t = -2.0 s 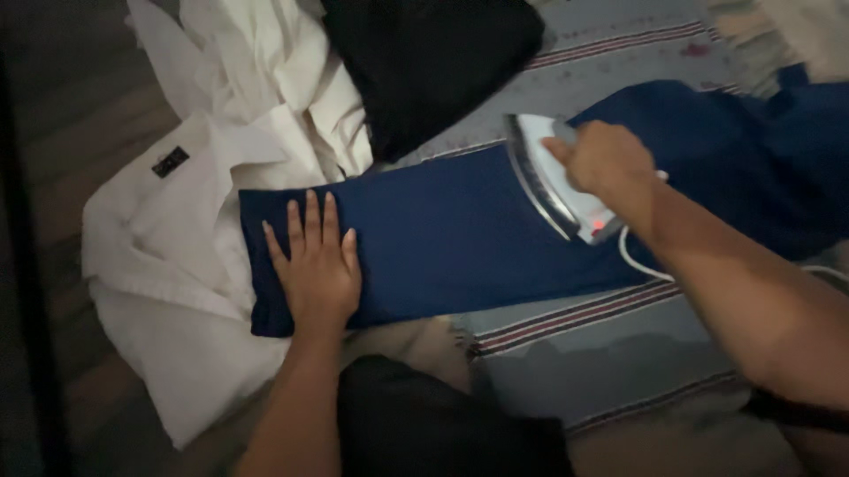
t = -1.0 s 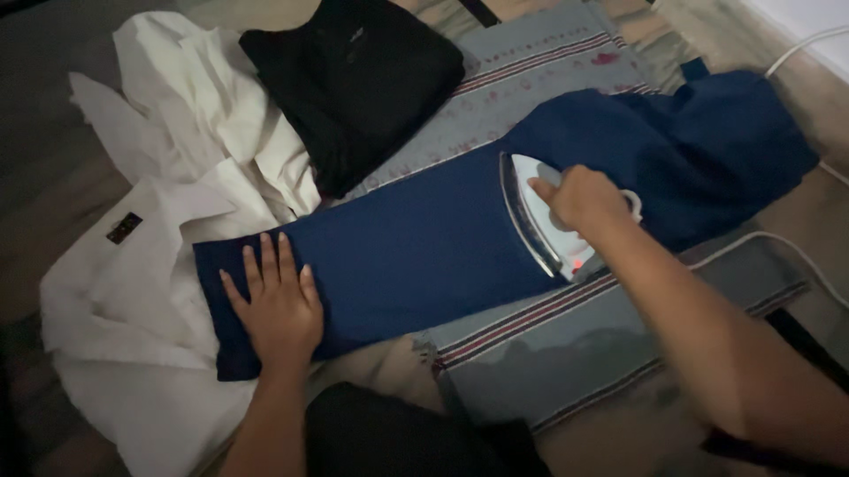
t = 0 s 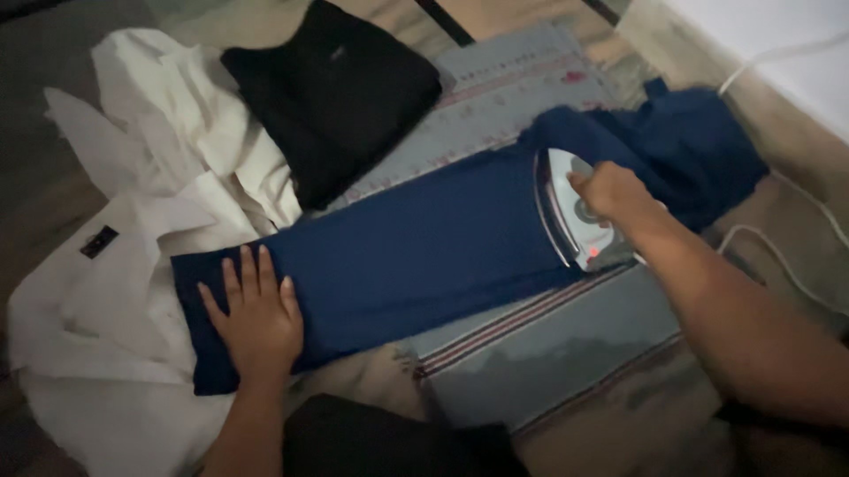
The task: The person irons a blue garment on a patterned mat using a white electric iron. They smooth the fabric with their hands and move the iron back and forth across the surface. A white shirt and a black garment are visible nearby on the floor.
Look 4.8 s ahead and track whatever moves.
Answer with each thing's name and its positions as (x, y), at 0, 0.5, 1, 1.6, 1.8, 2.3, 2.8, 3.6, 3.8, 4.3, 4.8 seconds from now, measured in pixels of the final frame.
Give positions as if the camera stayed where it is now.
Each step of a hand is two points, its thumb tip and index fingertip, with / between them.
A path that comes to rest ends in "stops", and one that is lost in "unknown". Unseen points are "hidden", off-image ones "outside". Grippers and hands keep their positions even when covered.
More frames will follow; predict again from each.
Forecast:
white electric iron: (578, 212) (384, 282) (432, 283) (454, 270) (398, 274) (469, 261) (422, 223) (366, 256) (363, 256) (350, 270) (413, 277)
right hand: (567, 175)/(591, 201) (372, 287)/(398, 270) (438, 298)/(460, 270) (460, 285)/(479, 253) (397, 290)/(417, 258) (474, 276)/(495, 243) (399, 216)/(445, 213) (351, 220)/(373, 223) (344, 225)/(365, 228) (326, 235)/(350, 238) (402, 238)/(422, 249)

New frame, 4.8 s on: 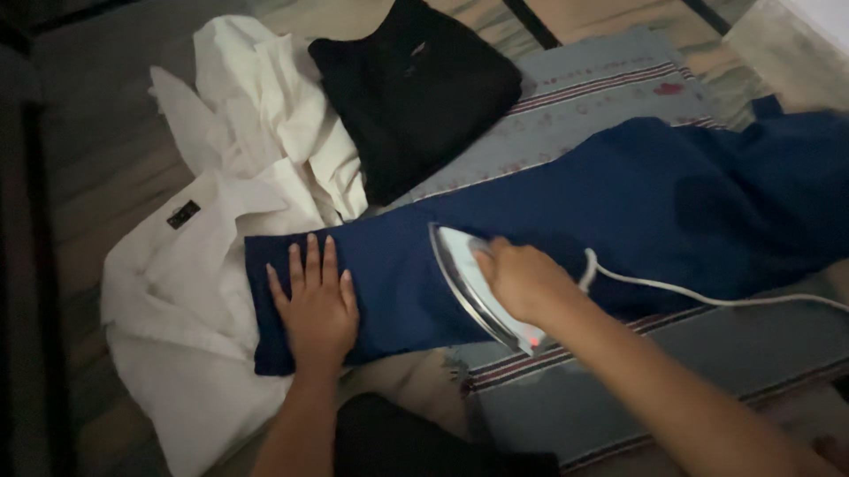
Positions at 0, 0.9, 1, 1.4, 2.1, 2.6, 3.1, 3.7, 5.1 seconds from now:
white electric iron: (486, 288) (573, 272) (611, 270) (695, 303) (640, 333) (765, 312) (720, 245) (620, 231) (491, 243)
blue trousers: (550, 232) (550, 232) (550, 232) (590, 269) (584, 273) (548, 258) (530, 262) (505, 273) (503, 265)
left hand: (346, 273)/(327, 238) (342, 273)/(324, 237) (343, 271)/(325, 237) (310, 283)/(282, 247) (300, 293)/(274, 288) (189, 330)/(174, 315) (461, 282)/(448, 269) (574, 344)/(577, 340) (312, 255)/(267, 229)
right hand: (480, 246)/(496, 259) (575, 226)/(597, 244) (614, 223)/(633, 251) (690, 257)/(696, 281) (646, 310)/(645, 329) (782, 267)/(798, 318) (740, 218)/(725, 231) (617, 186)/(631, 203) (482, 243)/(507, 217)

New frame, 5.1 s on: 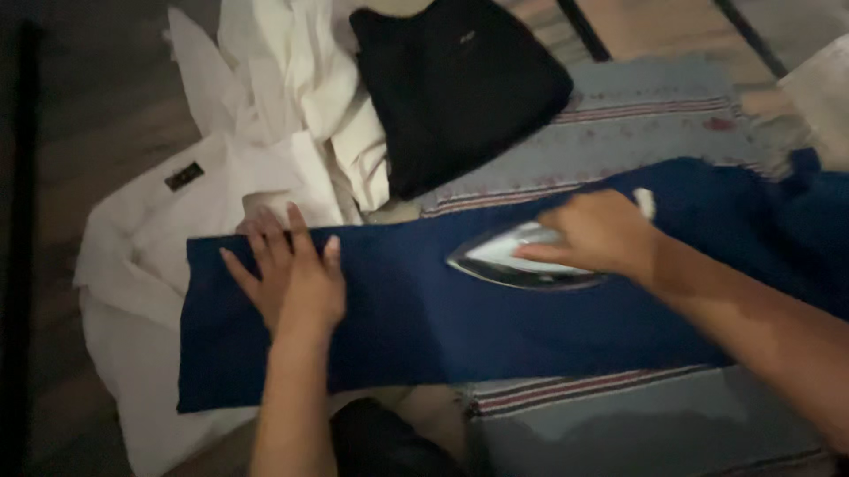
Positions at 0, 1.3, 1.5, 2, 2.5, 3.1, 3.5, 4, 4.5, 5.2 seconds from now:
white electric iron: (528, 256) (588, 258) (665, 274) (454, 274) (764, 286) outside outside outside outside outside
blue trousers: (524, 298) (524, 298) (524, 298) (524, 298) (524, 298) (524, 298) (524, 298) (662, 259) (648, 269) (659, 303)
left hand: (332, 242)/(286, 207) (295, 251)/(255, 216) (296, 253)/(256, 217) (295, 252)/(254, 216) (314, 243)/(278, 209) (607, 366)/(649, 325) (650, 357)/(677, 335) (699, 196)/(690, 176) (686, 150)/(666, 145) (841, 188)/(787, 186)
right hand: (520, 256)/(546, 230) (572, 228)/(621, 252) (652, 245)/(685, 261) (437, 241)/(474, 255) (733, 260)/(787, 251) outside outside outside (827, 263)/outside outside

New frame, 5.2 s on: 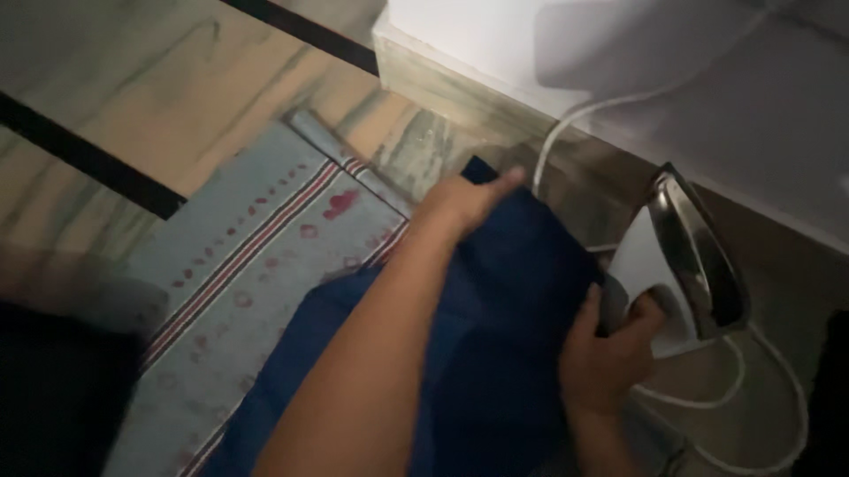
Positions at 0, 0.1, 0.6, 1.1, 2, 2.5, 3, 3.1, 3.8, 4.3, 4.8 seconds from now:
white electric iron: (674, 272) (671, 268) (664, 225) (516, 305) (446, 340) (566, 423) (522, 353) (501, 378) (620, 322) (634, 402) outside
blue trousers: (464, 351) (460, 354) (374, 389) (374, 389) (374, 389) (374, 389) (337, 413) (332, 424) outside (398, 400) (391, 427)
left hand: (502, 187)/(471, 196) (530, 203)/(501, 166) (453, 339)/(426, 280) (413, 316)/(382, 272) (365, 408)/(325, 365) outside/(249, 458) outside outside outside outside outside
right hand: (592, 291)/(637, 294) (589, 289)/(636, 291) (650, 274)/(681, 252) (506, 270)/(537, 264) (430, 314)/(464, 305) (555, 404)/(579, 405) (527, 352)/(544, 365) (510, 372)/(534, 382) (626, 323)/(639, 348) (633, 397)/(656, 406) outside

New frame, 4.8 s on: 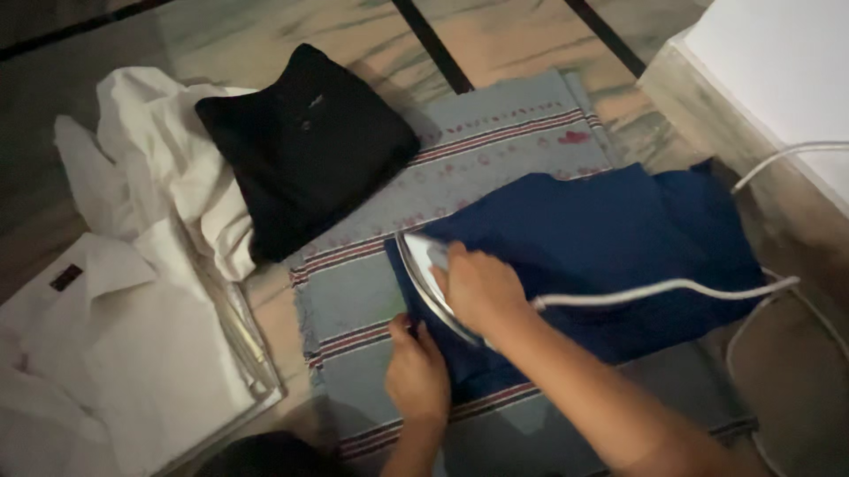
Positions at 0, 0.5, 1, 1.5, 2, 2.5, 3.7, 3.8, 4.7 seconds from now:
white electric iron: (444, 288) (476, 284) (530, 276) (596, 261) (653, 265) (782, 336) (658, 320) (592, 308) (471, 276)
blue trousers: (570, 265) (547, 263) (547, 263) (547, 263) (547, 263) (555, 260) (465, 297) (466, 291) (439, 292)
left hand: (423, 325)/(403, 317) (434, 283)/(416, 247) (437, 276)/(411, 247) (442, 274)/(417, 244) (446, 273)/(419, 243) (474, 290)/(440, 290) (508, 359)/(513, 320) (454, 333)/(464, 297) (419, 289)/(404, 247)
right hand: (434, 268)/(458, 265) (471, 263)/(500, 262) (524, 244)/(553, 247) (593, 234)/(626, 240) (652, 233)/(685, 245) (807, 306)/(804, 338) (682, 310)/(687, 325) (607, 304)/(606, 309) (483, 283)/(506, 270)

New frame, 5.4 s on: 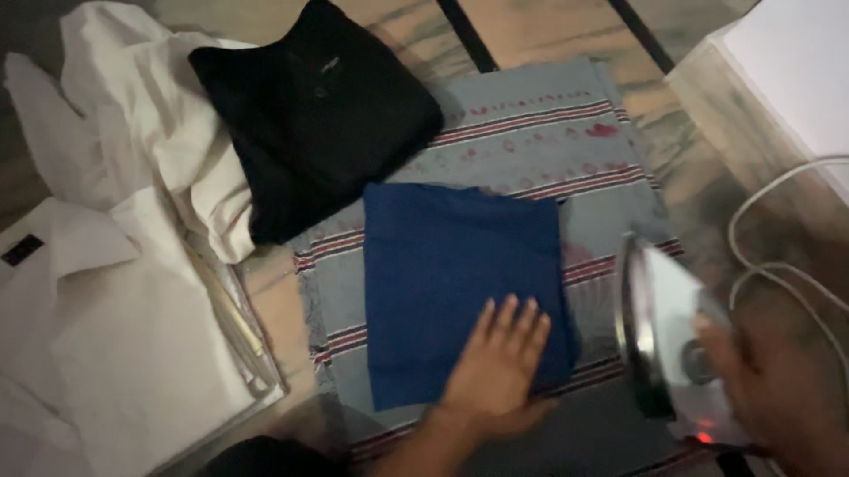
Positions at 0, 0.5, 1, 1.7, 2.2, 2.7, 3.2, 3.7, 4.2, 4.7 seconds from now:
white electric iron: (674, 344) (779, 356) (813, 357) (541, 285) (550, 285) (553, 280) (558, 282) (542, 270) (547, 261) (646, 333)
blue trousers: (464, 291) (476, 296) (510, 305) (483, 312) (471, 315) (472, 310) (468, 307) (461, 301) (461, 306) (470, 302)
left hand: (546, 391)/(534, 310) (557, 350)/(573, 312) (416, 276)/(413, 268) (403, 292)/(386, 258) (471, 250)/(482, 210) (409, 255)/(379, 236) (370, 268)/(353, 265) (359, 268)/(346, 270) stops
right hand: (704, 329)/(716, 336) (823, 340)/(820, 359) outside/(846, 378) (548, 283)/(568, 266) (555, 272)/(584, 271) (549, 258)/(578, 253) (558, 260)/(588, 254) (540, 249)/(568, 250) (543, 240)/(570, 235) (642, 320)/(665, 330)

